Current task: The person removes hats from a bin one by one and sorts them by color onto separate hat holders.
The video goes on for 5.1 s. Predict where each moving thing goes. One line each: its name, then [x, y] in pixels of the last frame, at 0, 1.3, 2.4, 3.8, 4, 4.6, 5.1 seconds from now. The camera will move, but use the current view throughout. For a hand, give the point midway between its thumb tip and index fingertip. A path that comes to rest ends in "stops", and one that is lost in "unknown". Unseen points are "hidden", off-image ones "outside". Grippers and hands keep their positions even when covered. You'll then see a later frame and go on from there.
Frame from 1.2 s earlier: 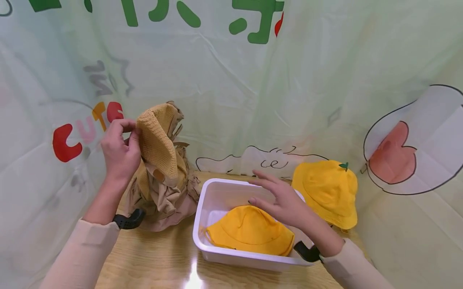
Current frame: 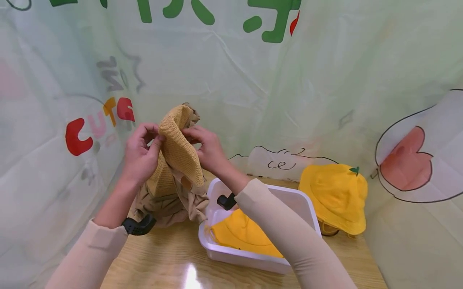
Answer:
tan woven hat with brown fabric brim: [180, 153] [168, 157] [169, 164] [168, 166] stops
left hand: [174, 134] [154, 130] [158, 138] [159, 142] [158, 142] [159, 144] [169, 147]
right hand: [190, 140] [205, 141] [207, 151] [204, 155] [204, 155] [204, 157] [198, 151]

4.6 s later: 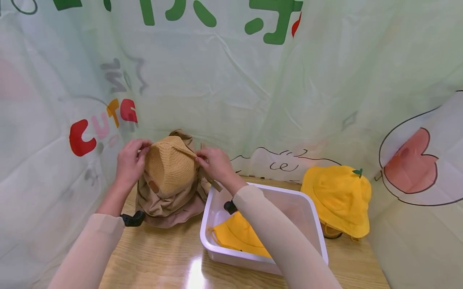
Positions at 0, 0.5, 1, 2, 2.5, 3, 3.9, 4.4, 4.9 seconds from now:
left hand: [161, 145] [171, 148] [185, 157] [187, 161] [187, 162] [189, 164] [159, 163] [152, 171] [150, 170]
right hand: [206, 158] [200, 152] [187, 151] [189, 155] [189, 155] unknown

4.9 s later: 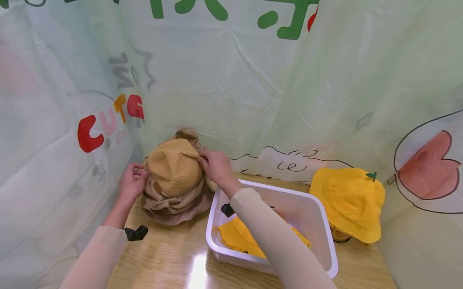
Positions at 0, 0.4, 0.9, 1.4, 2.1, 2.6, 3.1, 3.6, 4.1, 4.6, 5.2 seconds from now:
yellow bucket hat with green sprout: [243, 238] [243, 238] [243, 238] [243, 238] [243, 238] [243, 238] [243, 238] [243, 238] [243, 238] [243, 238] [270, 237]
left hand: [156, 168] [189, 161] [194, 162] [195, 162] [192, 168] [193, 167] [197, 169] [215, 190] [233, 221] [245, 232] [243, 231]
right hand: [208, 158] [197, 152] [197, 152] [199, 152] [195, 160] [202, 163] [229, 168] [252, 182] [269, 197] [284, 215] [290, 224]

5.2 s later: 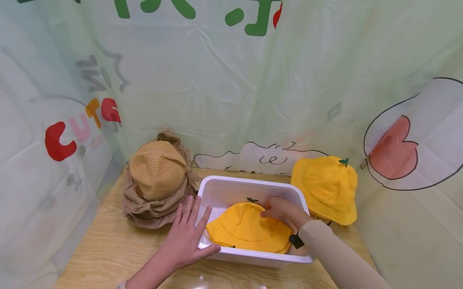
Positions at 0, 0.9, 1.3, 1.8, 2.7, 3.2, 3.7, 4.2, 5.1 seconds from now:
yellow bucket hat with green sprout: [249, 228] [251, 229] [254, 219] [260, 210] [280, 191] [296, 186] [312, 186] [327, 186] [371, 193]
right hand: [273, 215] [271, 212] [272, 204] [281, 197] [312, 182] [330, 176] [346, 173] [363, 172] [420, 178]

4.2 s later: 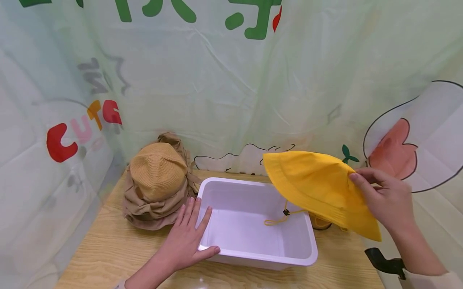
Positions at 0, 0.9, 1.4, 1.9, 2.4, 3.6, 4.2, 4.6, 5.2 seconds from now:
yellow bucket hat with green sprout: [325, 188] [366, 194] [387, 201] [407, 202] hidden [388, 172] [377, 173] [352, 178] [342, 184]
right hand: [362, 174] [419, 181] [438, 186] outside unknown

